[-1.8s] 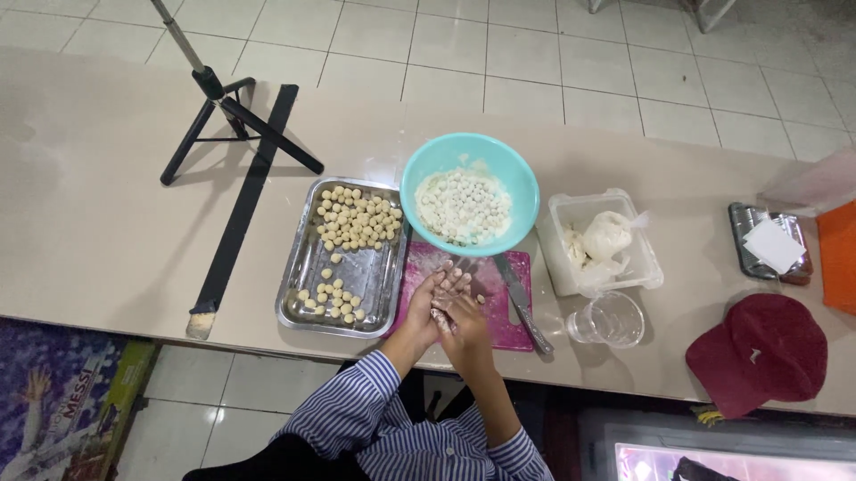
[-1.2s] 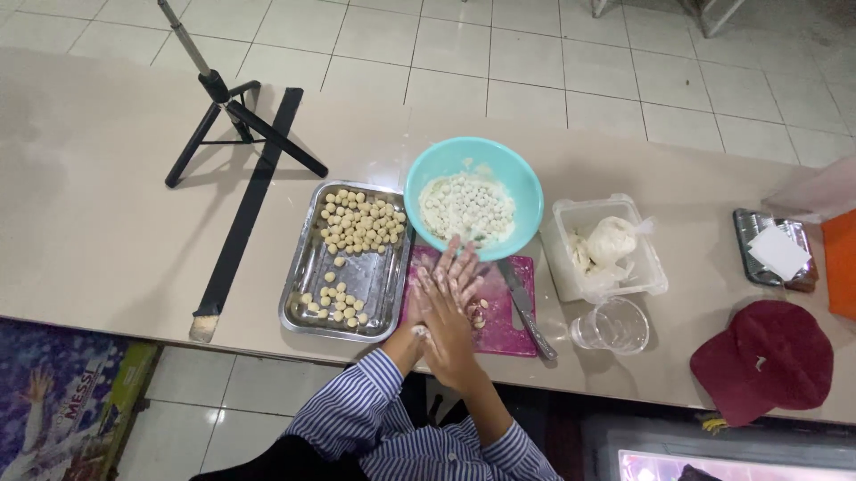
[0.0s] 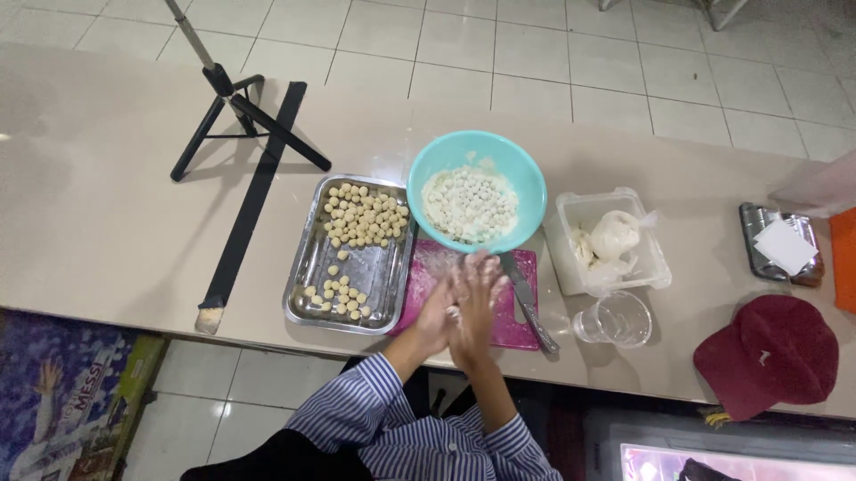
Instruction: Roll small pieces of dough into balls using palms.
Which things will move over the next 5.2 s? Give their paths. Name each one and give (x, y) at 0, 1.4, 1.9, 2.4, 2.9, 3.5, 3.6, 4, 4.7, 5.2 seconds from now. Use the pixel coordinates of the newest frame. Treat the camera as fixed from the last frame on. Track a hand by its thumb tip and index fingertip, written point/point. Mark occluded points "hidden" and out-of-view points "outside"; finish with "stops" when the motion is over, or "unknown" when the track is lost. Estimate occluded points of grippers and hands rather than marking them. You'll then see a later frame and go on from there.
left hand: (445, 268)/(477, 266) (449, 261)/(487, 257) (436, 268)/(479, 259) (435, 263)/(479, 263) (405, 267)/(428, 261) (439, 269)/(458, 258) (440, 268)/(458, 259) (438, 266)/(460, 261) (432, 254)/(468, 238) (420, 260)/(457, 244)
right hand: (459, 296)/(457, 266) (428, 307)/(426, 269) (431, 303)/(433, 270) (437, 303)/(433, 270) (451, 292)/(448, 282) (491, 290)/(486, 279) (484, 297)/(481, 287) (484, 295)/(481, 283) (432, 312)/(428, 279) (424, 327)/(422, 286)

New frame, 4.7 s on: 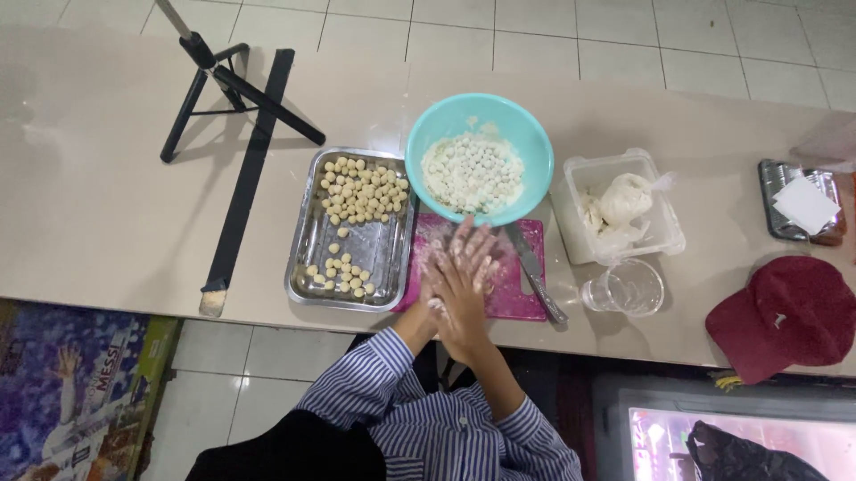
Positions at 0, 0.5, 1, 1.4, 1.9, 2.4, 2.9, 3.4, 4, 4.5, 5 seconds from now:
small dough piece: hidden hidden hidden hidden hidden hidden hidden (481, 282) (494, 281) (453, 283) hidden
left hand: (432, 235)/(470, 217) (421, 241)/(459, 222) (428, 237)/(455, 216) (425, 247)/(459, 228) (432, 238)/(465, 233) (424, 238)/(441, 230) (428, 250)/(445, 241) (431, 251)/(448, 242) (443, 254)/(459, 246) (448, 238)/(475, 224) (428, 248)/(461, 228)
right hand: (433, 296)/(428, 261) (425, 312)/(422, 270) (429, 306)/(422, 262) (424, 305)/(425, 266) (440, 293)/(438, 259) (503, 251)/(500, 240) (521, 238)/(517, 219) (482, 294)/(488, 277) (495, 281)/(501, 266) (475, 275)/(471, 260) (420, 307)/(424, 261)

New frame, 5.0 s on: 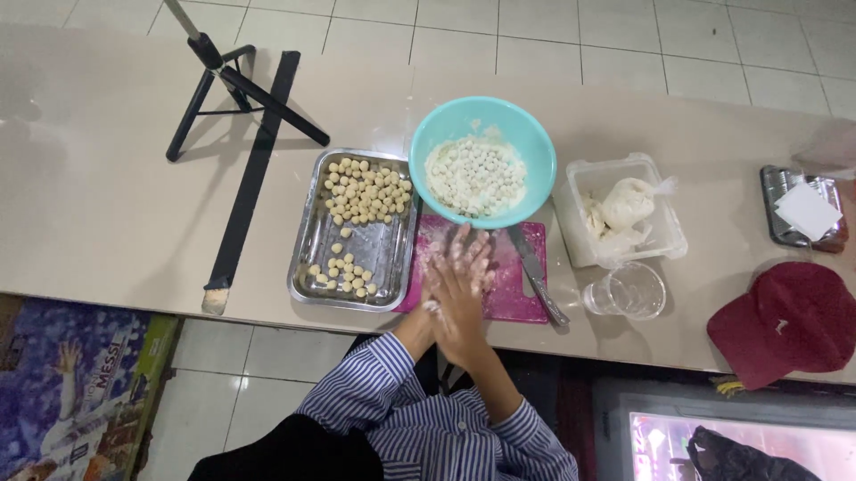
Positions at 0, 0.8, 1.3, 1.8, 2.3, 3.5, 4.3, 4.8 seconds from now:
left hand: (430, 245)/(463, 226) (424, 233)/(468, 217) (419, 234)/(457, 218) (424, 228)/(456, 213) (420, 233)/(453, 219) (439, 245)/(452, 236) (451, 243)/(471, 221) (436, 235)/(463, 215)
right hand: (422, 304)/(427, 258) (415, 300)/(417, 257) (416, 303)/(411, 266) (427, 295)/(421, 265) (449, 282)/(443, 262) (479, 269)/(480, 255) (436, 286)/(431, 250) (439, 294)/(431, 251)

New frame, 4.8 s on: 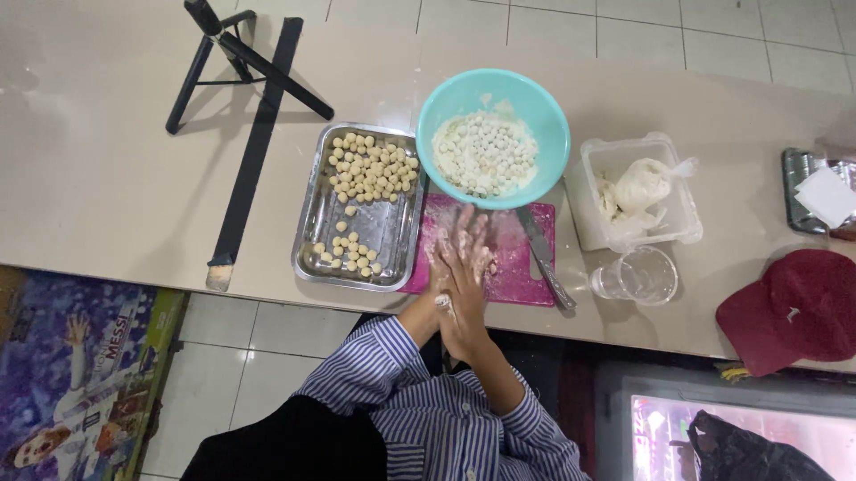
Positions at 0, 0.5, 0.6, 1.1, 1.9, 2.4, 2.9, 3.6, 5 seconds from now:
left hand: (443, 227)/(472, 207) (434, 225)/(468, 209) (444, 233)/(472, 221) (448, 223)/(472, 212) (413, 220)/(442, 207) (444, 231)/(452, 216) (443, 230)/(455, 216) (463, 216)/(497, 206) (435, 245)/(476, 226)
right hand: (445, 291)/(438, 245) (445, 286)/(439, 241) (456, 277)/(451, 231) (465, 277)/(458, 232) (462, 264)/(460, 244) (530, 210)/(537, 190) (486, 250)/(478, 234) (477, 234)/(476, 199) (432, 286)/(434, 250)

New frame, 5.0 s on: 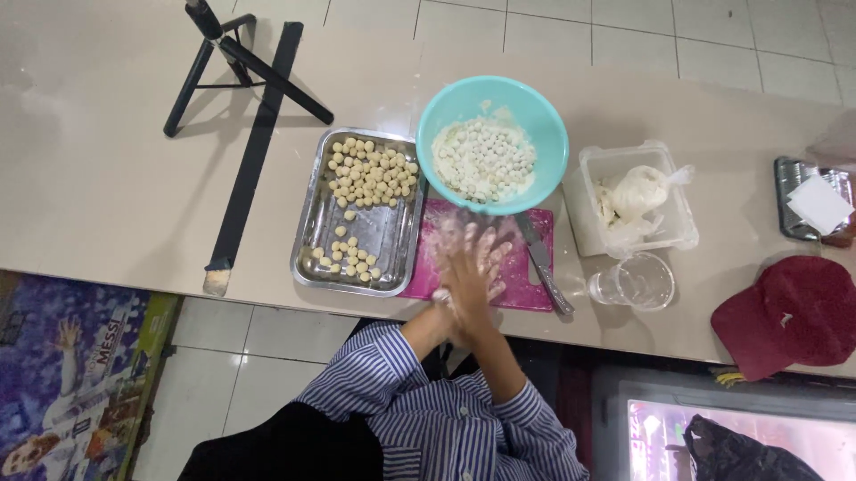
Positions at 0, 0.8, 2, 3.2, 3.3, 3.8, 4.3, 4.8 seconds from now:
left hand: (432, 248)/(474, 229) (448, 240)/(477, 235) (433, 233)/(447, 222) (448, 218)/(476, 202) (454, 218)/(484, 204) (440, 231)/(476, 217) (431, 232)/(465, 214) (434, 239)/(469, 233)
right hand: (430, 289)/(432, 253) (436, 282)/(436, 243) (512, 220)/(523, 190) (464, 269)/(462, 255) (475, 249)/(474, 226) (440, 273)/(440, 234) (441, 267)/(439, 226) (452, 264)/(449, 224)

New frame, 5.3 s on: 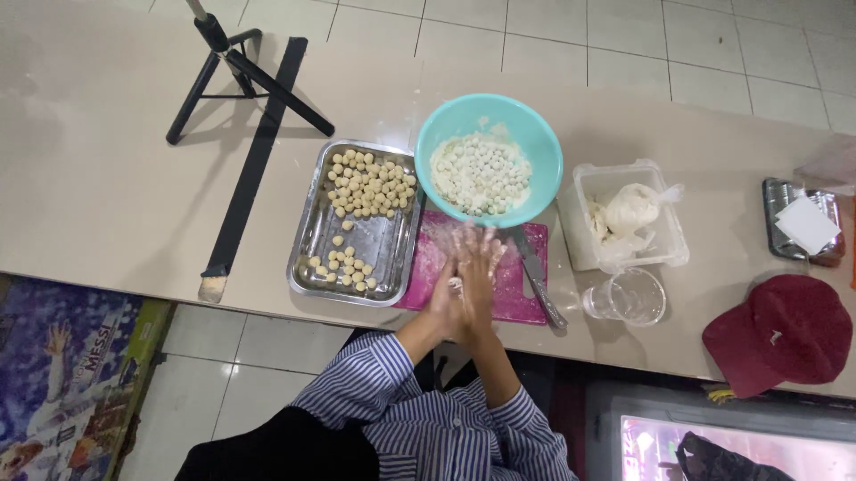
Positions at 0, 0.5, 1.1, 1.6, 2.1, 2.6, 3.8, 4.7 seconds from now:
small dough piece: hidden hidden hidden hidden (471, 272) (450, 277) hidden hidden
left hand: (446, 250)/(465, 243) (428, 232)/(456, 227) (433, 240)/(444, 231) (435, 248)/(445, 236) (436, 237)/(454, 230) (453, 227)/(477, 215) (429, 230)/(457, 216) (418, 226)/(443, 216)
right hand: (452, 277)/(454, 234) (445, 275)/(452, 237) (553, 222)/(539, 207) (487, 255)/(483, 241) (467, 270)/(469, 259) (462, 252)/(458, 223) (437, 285)/(438, 242) (451, 277)/(448, 252)

